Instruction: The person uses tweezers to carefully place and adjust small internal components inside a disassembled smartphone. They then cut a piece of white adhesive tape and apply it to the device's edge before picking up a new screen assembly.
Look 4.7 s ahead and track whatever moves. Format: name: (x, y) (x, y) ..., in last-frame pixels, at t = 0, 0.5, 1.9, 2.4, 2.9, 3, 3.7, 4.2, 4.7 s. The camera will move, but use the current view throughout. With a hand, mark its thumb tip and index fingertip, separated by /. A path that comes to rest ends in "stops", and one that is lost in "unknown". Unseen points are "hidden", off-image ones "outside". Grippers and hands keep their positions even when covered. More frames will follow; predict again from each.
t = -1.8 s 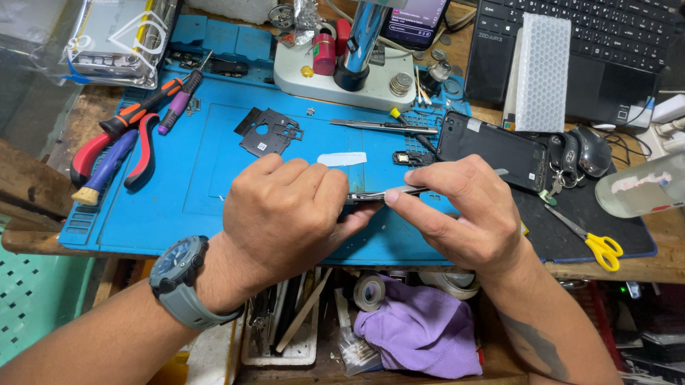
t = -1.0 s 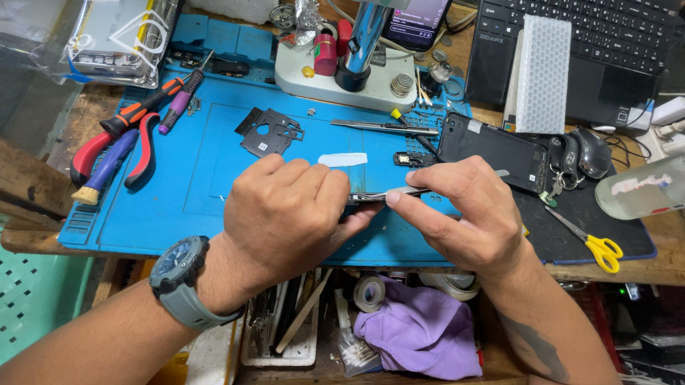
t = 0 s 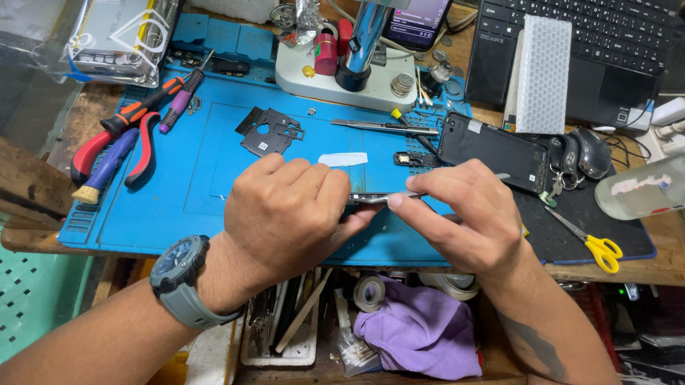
curved metal tweezers: (409, 195) (418, 196) (420, 204) (432, 212) (463, 261) (438, 285) (404, 205) stops
left hand: (364, 215)/(327, 204) (367, 216)/(326, 205) (366, 216)/(325, 204) (364, 220)/(328, 206) (365, 222)/(323, 220) stops
right hand: (410, 210)/(397, 198) (405, 196)/(404, 194) (391, 212)/(404, 195) (396, 228)/(398, 211) (427, 265)/(422, 274) (415, 283)/(402, 294) (406, 211)/(388, 202) stops

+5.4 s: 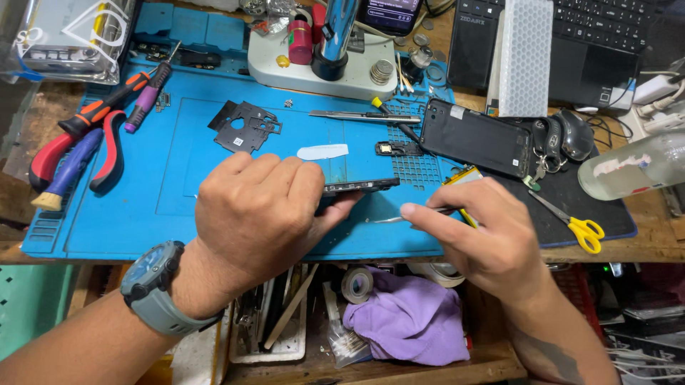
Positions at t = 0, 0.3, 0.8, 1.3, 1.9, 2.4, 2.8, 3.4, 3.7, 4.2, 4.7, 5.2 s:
curved metal tweezers: (430, 212) (389, 216) (382, 222) (382, 223) (382, 223) (382, 223) (401, 213) (386, 226) (381, 226) (379, 228) (383, 228) (406, 187)
right hand: (427, 217)/(410, 205) (391, 224)/(398, 210) (386, 229)/(394, 215) (385, 231)/(393, 217) (386, 232)/(392, 216) (387, 230)/(394, 218) (402, 216)/(414, 203) (390, 233)/(399, 219) (386, 232)/(392, 218) (386, 235)/(390, 221) (391, 235)/(394, 223) (412, 190)/(423, 175)

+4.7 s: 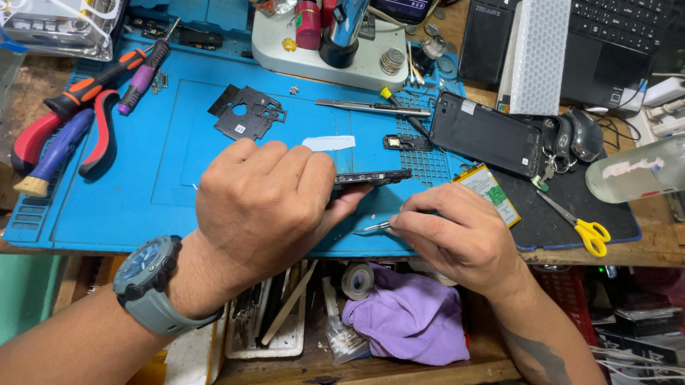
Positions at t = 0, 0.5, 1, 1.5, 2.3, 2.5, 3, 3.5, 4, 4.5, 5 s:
curved metal tweezers: (386, 225) (414, 183) (380, 176) (378, 176) (375, 172) (375, 169) (371, 169) (382, 166) (375, 172) stops
left hand: (357, 194)/(309, 191) (354, 206)/(310, 203) (353, 209)/(313, 201) (355, 208)/(314, 199) (356, 205)/(314, 196) (356, 200)/(319, 188) (353, 198)/(330, 183) (343, 195)/(340, 187) (349, 198)/(326, 187) (350, 195)/(329, 185) (351, 196)/(332, 180)
right hand: (394, 232)/(399, 220) (420, 187)/(433, 172) (387, 181)/(391, 165) (387, 180)/(388, 165) (382, 181)/(385, 163) (381, 179)/(383, 160) (380, 177)/(382, 160) (383, 173)/(391, 154) (380, 179)/(388, 160) (385, 178)/(386, 162) (389, 178)/(385, 164)

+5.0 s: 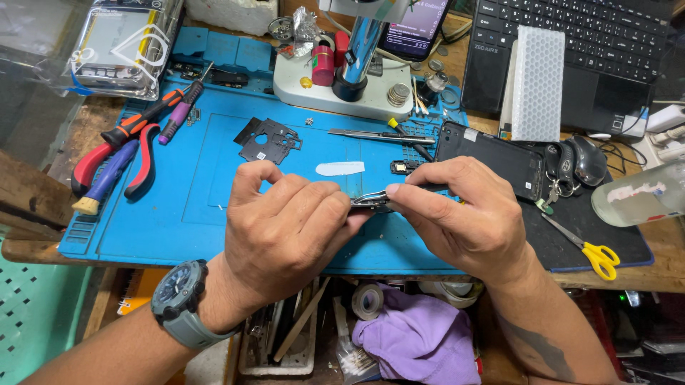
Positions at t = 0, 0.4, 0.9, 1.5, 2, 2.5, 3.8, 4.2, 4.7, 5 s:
curved metal tweezers: (382, 195) (381, 195) (394, 194) (388, 205) (403, 215) (403, 217) (404, 215) stops
left hand: (361, 217)/(343, 202) (362, 217)/(353, 203) (361, 213)/(343, 206) (360, 216)/(334, 211) (361, 221)/(332, 214) (358, 225)/(334, 217) stops
right hand: (396, 200)/(393, 187) (395, 202)/(391, 186) (402, 200)/(402, 178) (407, 203)/(397, 192) (404, 227)/(388, 214) (403, 229)/(387, 217) (402, 229)/(388, 216) (403, 229)/(388, 214) (403, 228)/(389, 215) (404, 221)/(392, 212)

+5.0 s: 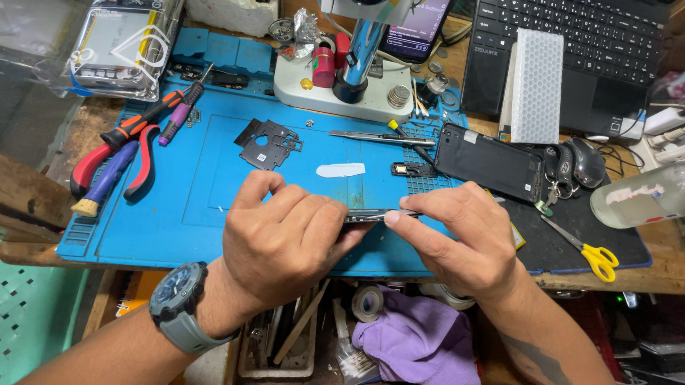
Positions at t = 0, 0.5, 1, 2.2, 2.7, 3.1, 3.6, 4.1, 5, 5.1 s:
black disassembled smartphone: (358, 214) (358, 214) (355, 211) (360, 208) (359, 209) (359, 210) (359, 211) (360, 211) (369, 209) (371, 209)
curved metal tweezers: (407, 214) (406, 214) (401, 210) (388, 206) stops
left hand: (362, 226)/(332, 222) (361, 228)/(335, 220) (364, 224)/(328, 218) (366, 217)/(331, 219) (365, 219)/(330, 219) (364, 220)/(329, 220) (365, 222)/(330, 220) (365, 222)/(329, 220) (348, 216)/(355, 208) (347, 216)/(354, 211)
right hand: (404, 223)/(392, 214) (404, 224)/(390, 214) (402, 208)/(418, 200) (383, 213)/(395, 205) stops

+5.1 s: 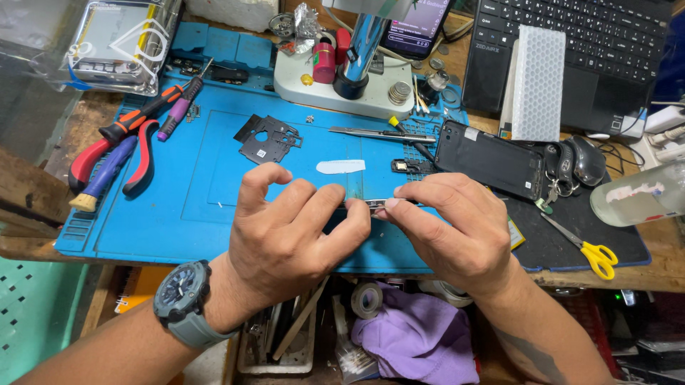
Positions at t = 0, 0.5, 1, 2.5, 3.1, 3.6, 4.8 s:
left hand: (347, 213)/(354, 208) (360, 211)/(340, 212) (362, 213)/(335, 214) (363, 214)/(335, 217) (356, 215)/(337, 219) stops

